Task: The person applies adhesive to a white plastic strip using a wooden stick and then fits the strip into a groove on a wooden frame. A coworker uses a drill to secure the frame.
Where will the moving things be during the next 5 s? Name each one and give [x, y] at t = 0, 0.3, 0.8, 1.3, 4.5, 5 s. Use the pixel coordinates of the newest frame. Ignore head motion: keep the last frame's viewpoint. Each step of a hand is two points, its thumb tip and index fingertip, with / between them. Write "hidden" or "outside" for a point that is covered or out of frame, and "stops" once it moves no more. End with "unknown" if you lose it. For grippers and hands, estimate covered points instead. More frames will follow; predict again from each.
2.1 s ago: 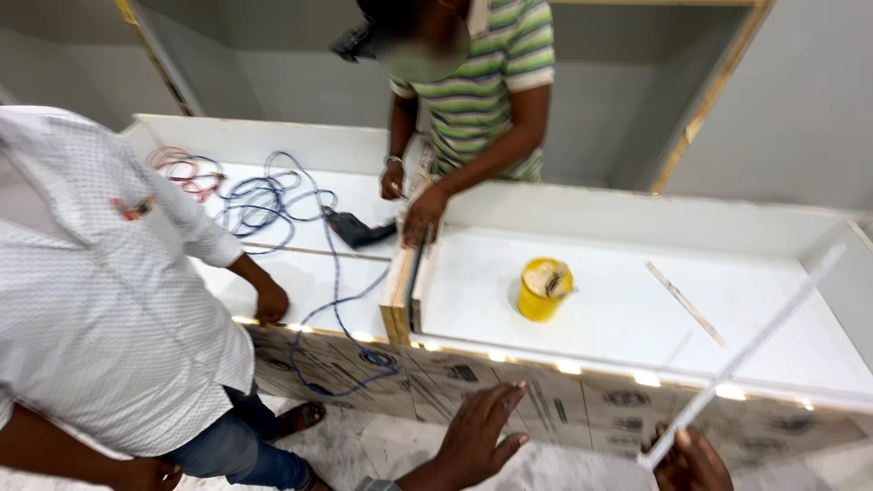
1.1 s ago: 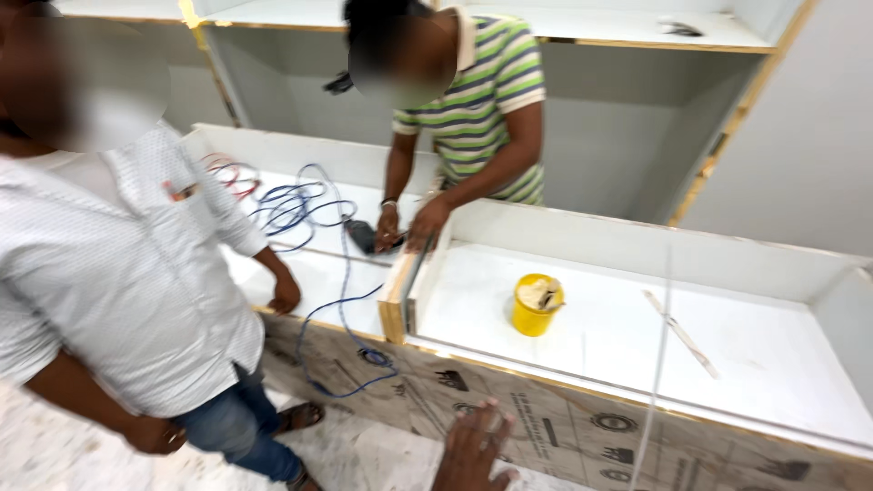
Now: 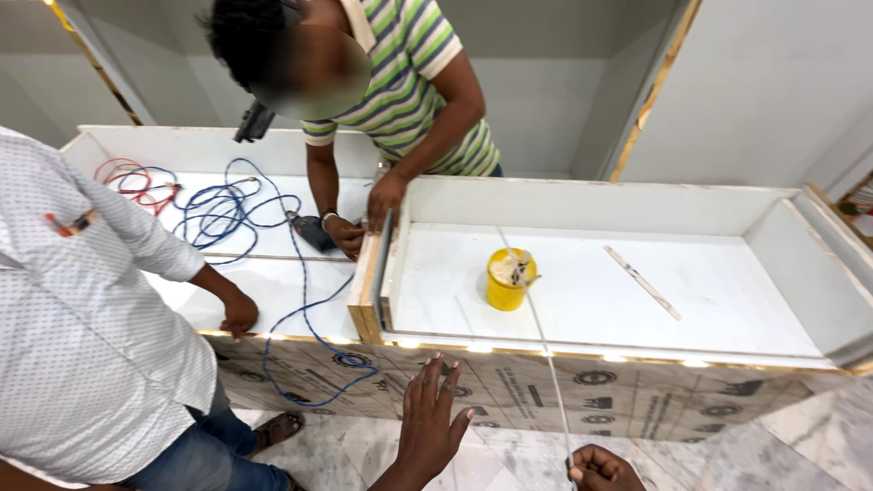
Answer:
long white plastic strip: [546, 348] [538, 340] [512, 338] [468, 332] hidden hidden
left hand: [471, 412]/[454, 365] [440, 401]/[423, 355] [396, 384]/[377, 344] [341, 376]/[321, 341] [358, 396]/[347, 357] [354, 393]/[344, 353]
right hand: [571, 461]/[571, 458] [554, 455]/[554, 452] [532, 443]/[532, 447] [487, 433]/[490, 435] unknown

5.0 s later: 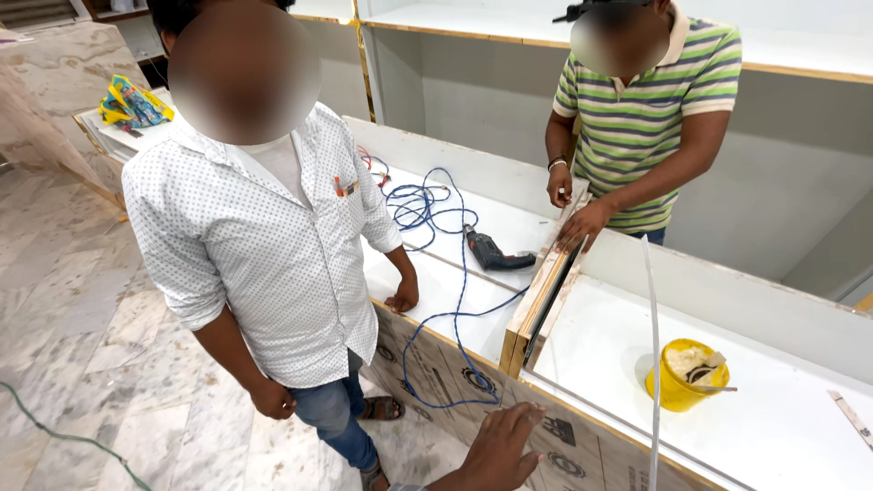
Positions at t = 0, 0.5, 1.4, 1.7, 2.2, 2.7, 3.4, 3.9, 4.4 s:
long white plastic strip: hidden hidden [734, 347] [745, 350] [735, 349] [740, 353] [739, 342] [742, 343] [718, 358]
left hand: [539, 459]/[540, 412] [547, 450]/[546, 402] [538, 413]/[539, 370] [524, 386]/[529, 351] [531, 357]/[535, 334] [543, 353]/[572, 348] [556, 360]/[581, 369] [564, 361]/[589, 372] [561, 320]/[569, 315]

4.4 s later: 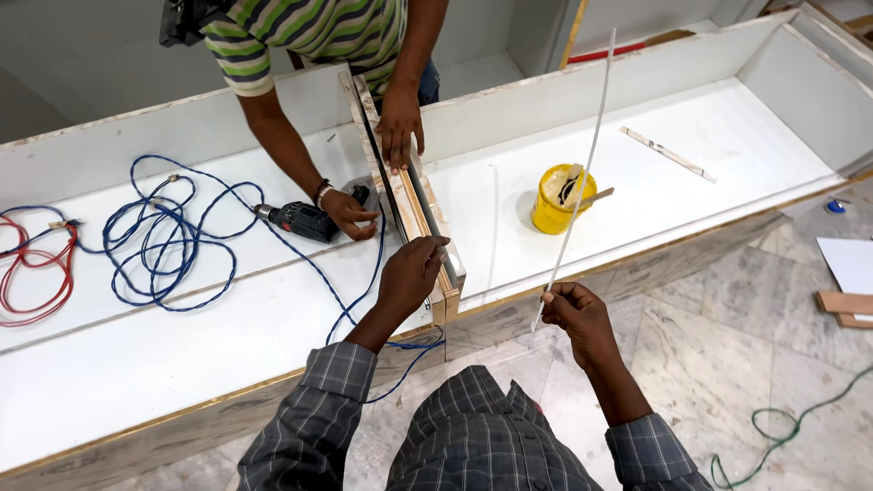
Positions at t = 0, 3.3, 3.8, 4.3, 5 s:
long white plastic strip: [584, 181] [595, 234] [620, 213] [611, 230] [543, 195]
right hand: [548, 296]/[548, 295] [558, 332]/[558, 333] [569, 327]/[571, 326] [570, 330]/[570, 330] [543, 308]/[546, 309]

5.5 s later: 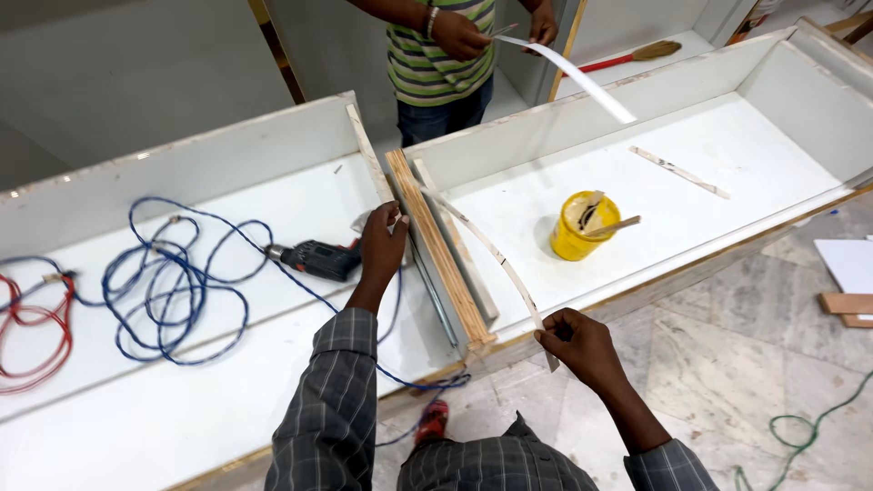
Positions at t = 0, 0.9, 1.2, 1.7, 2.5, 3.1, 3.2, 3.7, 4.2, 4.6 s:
long white plastic strip: [501, 259] [452, 213] [447, 217] [442, 222] [436, 231] [427, 242] stops
left hand: [407, 219]/[398, 204] [391, 168]/[391, 153] [392, 166]/[395, 153] [395, 163]/[400, 159] [406, 170]/[399, 163] [400, 176]/[392, 167] [399, 177]/[391, 168] [394, 177]/[386, 167] [395, 177]/[382, 158] [460, 322]/[461, 297]
right hand: [539, 336]/[547, 332] [488, 301]/[501, 298] [484, 301]/[497, 298] [478, 311]/[493, 305] [475, 325]/[488, 319] [469, 329]/[482, 323] [468, 331]/[480, 325] [463, 332]/[476, 327] [464, 325]/[472, 325] [502, 341]/[506, 340]

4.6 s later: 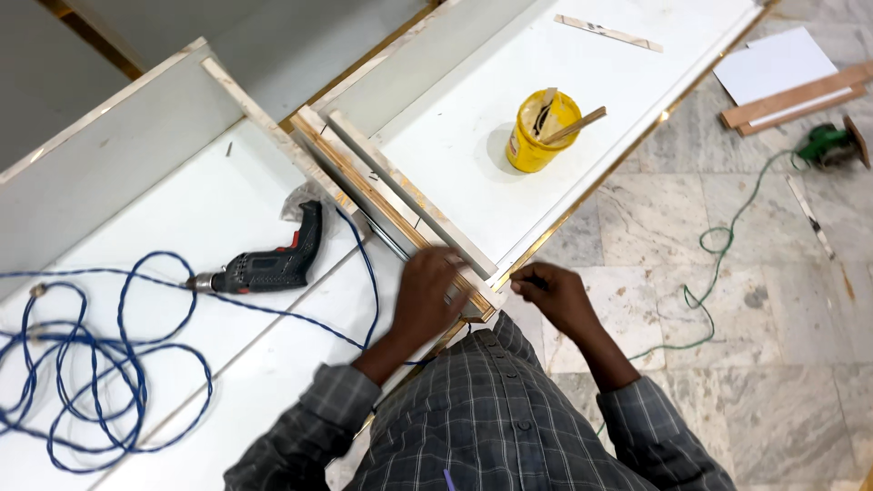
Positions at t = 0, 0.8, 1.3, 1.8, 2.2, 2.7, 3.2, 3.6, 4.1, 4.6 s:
long white plastic strip: [393, 202] [418, 203] [431, 214] [439, 222] stops
left hand: [468, 286]/[460, 260] [509, 299]/[504, 288] [506, 303]/[502, 288] [512, 329]/[500, 303] [512, 329]/[495, 302] [519, 327]/[500, 297] [519, 330]/[497, 304] [516, 325]/[498, 306] [505, 320]/[489, 300] [503, 320]/[492, 299]
right hand: [513, 285]/[514, 280] [516, 277]/[512, 275] [513, 276]/[510, 272] [534, 319]/[518, 295] [535, 330]/[519, 303] [528, 323]/[512, 295] [537, 332]/[520, 305] stops

